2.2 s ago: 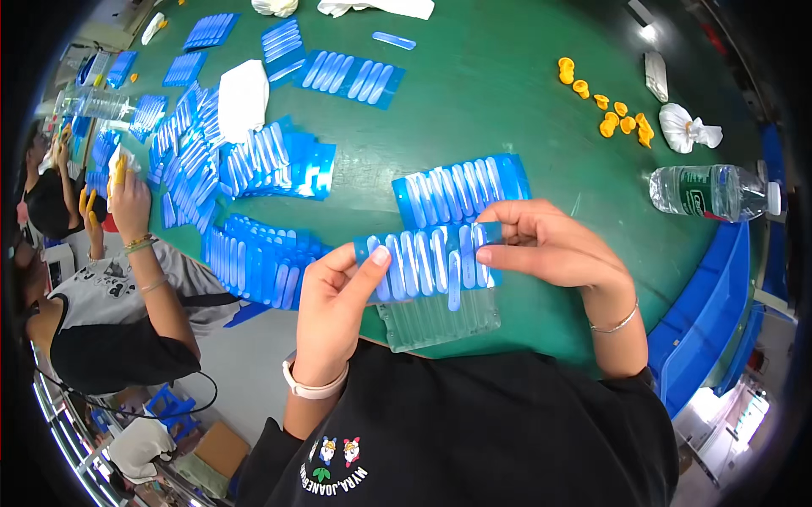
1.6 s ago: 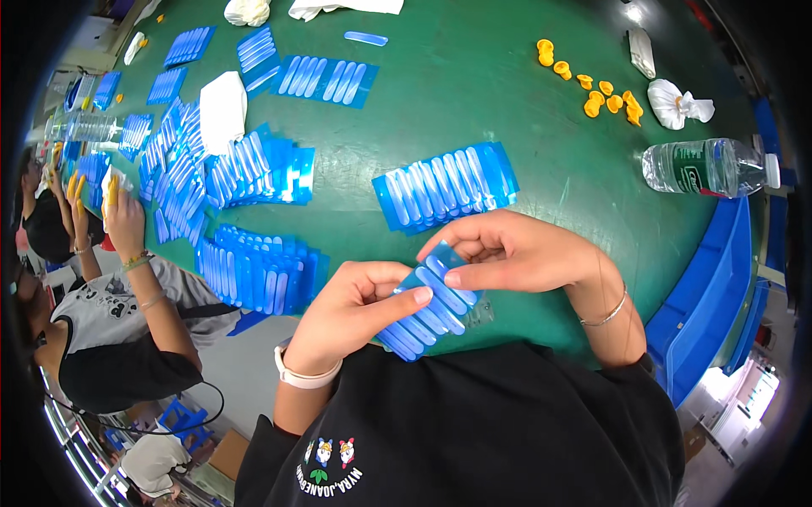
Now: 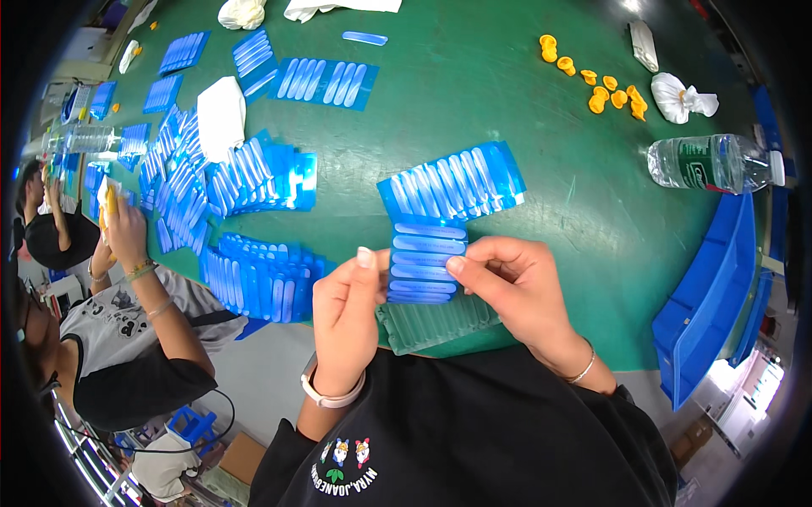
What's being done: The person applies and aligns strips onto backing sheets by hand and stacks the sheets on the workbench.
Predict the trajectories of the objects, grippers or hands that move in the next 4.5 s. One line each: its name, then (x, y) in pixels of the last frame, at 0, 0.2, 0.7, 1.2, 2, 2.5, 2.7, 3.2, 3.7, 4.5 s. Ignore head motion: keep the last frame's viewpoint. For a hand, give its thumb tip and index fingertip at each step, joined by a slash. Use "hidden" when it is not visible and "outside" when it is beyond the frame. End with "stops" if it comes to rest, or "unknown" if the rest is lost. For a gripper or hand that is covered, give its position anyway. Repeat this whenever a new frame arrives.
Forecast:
blue backing sheet with strips: (425, 262) (419, 264) (417, 267) (417, 269) (458, 191) (452, 120) (461, 151) (578, 164) (575, 162) hidden
blue backing sheet with strips: (452, 184) (452, 184) (452, 184) (452, 184) (452, 184) (452, 184) (452, 184) (457, 223) (451, 233) (467, 244)
blue backing sheet with strips: hidden hidden hidden hidden hidden hidden hidden (451, 179) (451, 179) (474, 225)
left hand: (383, 257)/(396, 254) (395, 264)/(398, 260) (394, 260)/(405, 261) (393, 260)/(396, 276) (438, 215)/(416, 179) (387, 149)/(366, 120) (410, 192)/(389, 159) (479, 297)/(459, 243) (462, 305)/(454, 261) (457, 276)/(447, 242)
right hand: (453, 264)/(451, 268) (446, 271)/(445, 276) (441, 277)/(438, 284) (433, 285)/(449, 299) (533, 184)/(532, 162) (537, 108)/(526, 86) (527, 120)/(512, 101) (613, 130)/(598, 107) (614, 127)/(605, 101) unknown

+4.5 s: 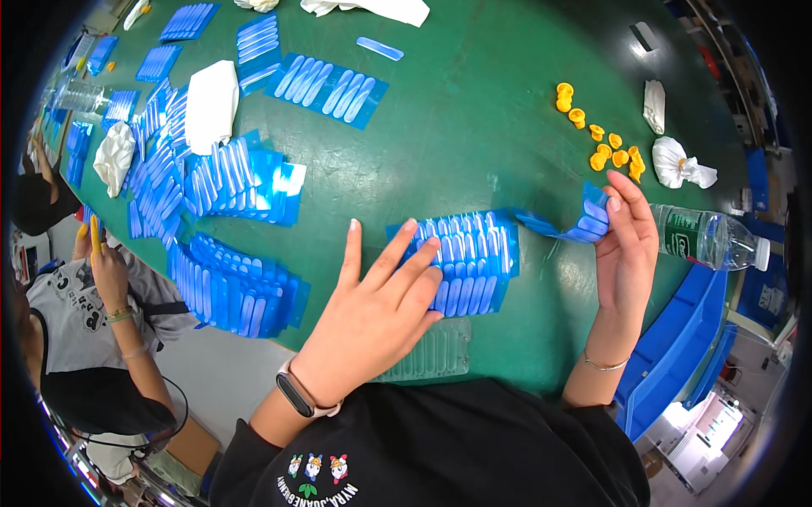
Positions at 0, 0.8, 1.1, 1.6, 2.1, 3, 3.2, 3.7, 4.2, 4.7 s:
blue backing sheet with strips: hidden (578, 227) (578, 243) (580, 259) (566, 259) (439, 245) (449, 254) (461, 259) (408, 281) (347, 272)
blue backing sheet with strips: (457, 267) (389, 234) (338, 223) (454, 244) (441, 276) (461, 318) (461, 318) (461, 318) (483, 304) (476, 292)
left hand: (431, 313)/(428, 281) (372, 271)/(362, 262) (319, 250)/(299, 214) (404, 323)/(405, 282) (437, 320)/(436, 270) (423, 275)/(417, 230) (419, 280)/(422, 240) (428, 253)/(449, 219) (372, 259)/(372, 230) (436, 298)/(467, 261)

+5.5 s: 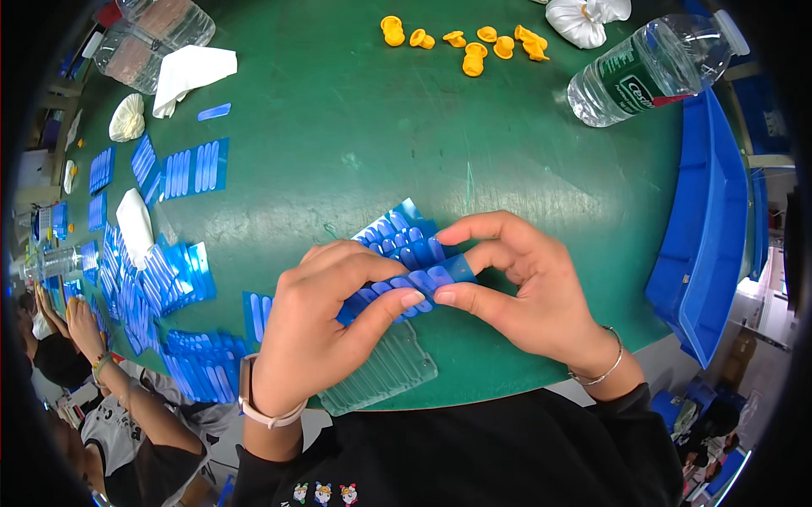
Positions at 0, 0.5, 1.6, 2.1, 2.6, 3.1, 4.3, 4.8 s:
blue backing sheet with strips: (261, 317) (261, 317) (261, 317) (261, 317) (301, 309) (300, 312) (317, 272) (296, 339)
blue backing sheet with strips: (406, 289) (412, 289) (424, 279) (393, 271) (400, 264) (396, 266) (396, 266) hidden
left hand: (412, 299)/(396, 280) (430, 293)/(414, 280) (432, 267)/(418, 267) (280, 329)/(274, 289) (306, 343)/(286, 283) (313, 341)/(283, 298) (276, 410)/(244, 422) (178, 367)/(158, 373)
right hand: (446, 296)/(446, 237) (451, 294)/(441, 245) (456, 294)/(461, 214) (434, 266)/(452, 220) (445, 268)/(454, 244) (363, 330)/(333, 273) (362, 262)/(320, 203) (311, 316)/(275, 283)

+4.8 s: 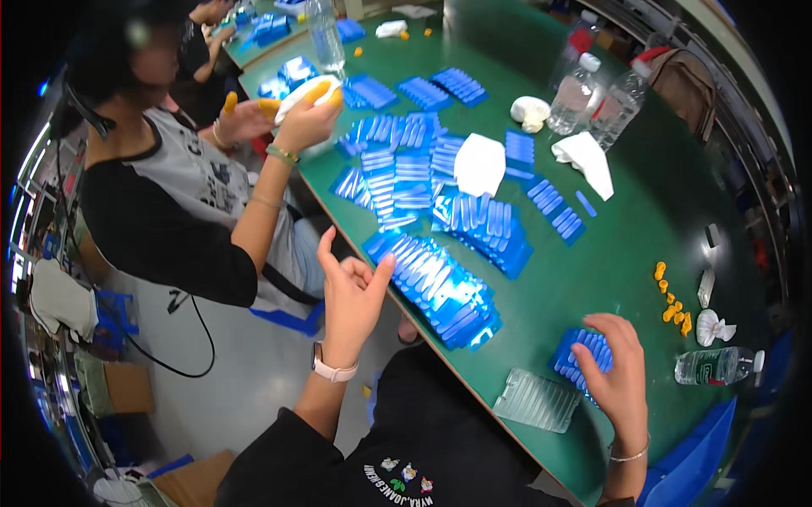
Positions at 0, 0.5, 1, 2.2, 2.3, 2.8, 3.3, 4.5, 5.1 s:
blue backing sheet with strips: (425, 270) (429, 276) (452, 280) (456, 396) (445, 399) (385, 387) (413, 389) (434, 385) (433, 383)
light blue strip: hidden hidden (460, 378) (460, 378) (460, 378) (460, 378) (491, 393) (467, 409) (462, 407)
left hand: (388, 260)/(340, 231) (373, 273)/(332, 232) (423, 291)/(406, 254) (425, 419)/(445, 366) (420, 415)/(444, 371) (360, 388)/(385, 371) (409, 397)/(422, 380) (459, 414)/(458, 380) (457, 407)/(459, 379)
right hand: (579, 352)/(594, 325) (456, 296)/(474, 271) (494, 291)/(495, 285) (511, 398)/(501, 378) (507, 402)/(496, 382) (489, 384)/(478, 357) (509, 379)/(512, 365) (488, 384)/(492, 374) (482, 380)/(491, 372)

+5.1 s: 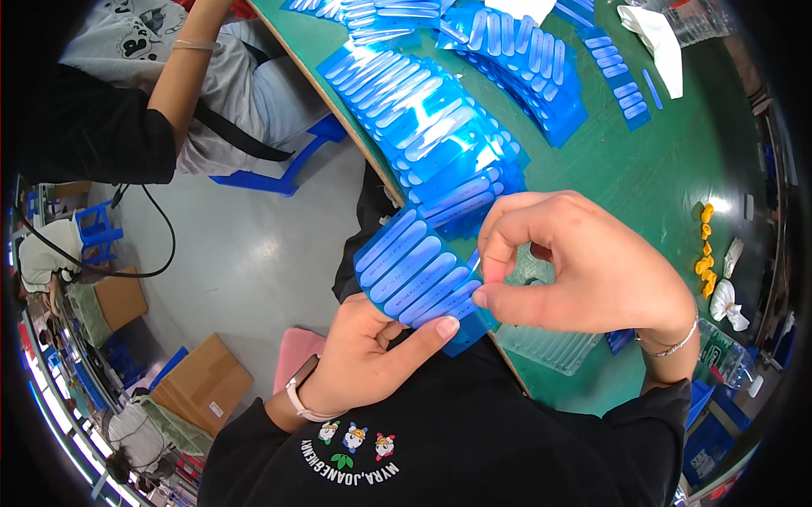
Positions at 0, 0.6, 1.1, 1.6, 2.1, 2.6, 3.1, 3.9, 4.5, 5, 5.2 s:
blue backing sheet with strips: (419, 281) (422, 276) (417, 276) (327, 252) (375, 264) (413, 283) (408, 288) (427, 293) (443, 302) (550, 320) (579, 311)
light blue strip: (454, 313) (452, 306) (445, 302) (342, 253) (394, 267) hidden hidden hidden hidden hidden hidden
light blue strip: (475, 259) (475, 259) (475, 259) (475, 259) (463, 282) (440, 308) (441, 311) (466, 315) (484, 323) hidden hidden
left hand: (451, 332)/(458, 286) (443, 324)/(453, 292) (438, 319)/(448, 293) (336, 268)/(341, 249) (382, 289)/(392, 266) (413, 305)/(433, 284) (431, 323)/(439, 293) (447, 328)/(453, 300) (464, 336)/(472, 307) (498, 301)/(498, 275) (540, 293)/(534, 276)
right hand: (495, 297)/(511, 286) (491, 297)/(505, 282) (489, 295)/(498, 282) (507, 262)/(530, 244) (487, 292)/(505, 270) (465, 292)/(483, 284) (466, 290)/(479, 277) (480, 316)/(480, 321) (494, 320)/(500, 328) (584, 341)/(585, 324) (588, 344)/(594, 314)

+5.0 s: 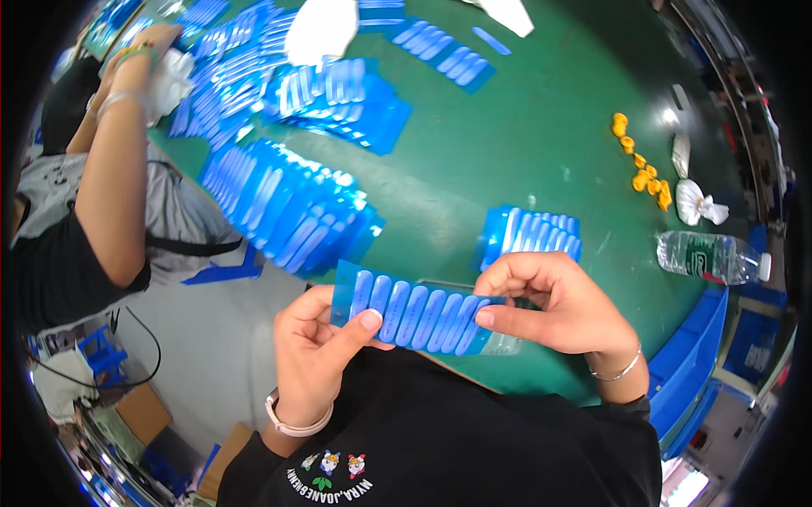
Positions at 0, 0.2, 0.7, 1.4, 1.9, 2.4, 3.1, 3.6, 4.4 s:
blue backing sheet with strips: (416, 316) (443, 298) (484, 312) (506, 307) (513, 267) (539, 262) stops
clear ribbed plastic tray: (488, 337) (488, 337) (488, 337) (488, 337) (488, 337) (488, 337) (465, 337) (445, 336) (523, 118)
left hand: (370, 313)/(367, 291) (406, 293)/(399, 280) (457, 315)/(441, 282) (485, 303)/(471, 269) (493, 274)/(474, 221) (516, 289)/(542, 227) (525, 305)/(558, 255) (179, 231)/(170, 215) (180, 226)/(177, 203)
right hand: (480, 321)/(478, 304) (495, 322)/(493, 290) (524, 330)/(525, 290) (542, 325)/(541, 287) (560, 290)/(570, 261) (565, 281)/(580, 229) (548, 324)/(570, 248) (464, 368)/(452, 272) (495, 196)/(512, 114)

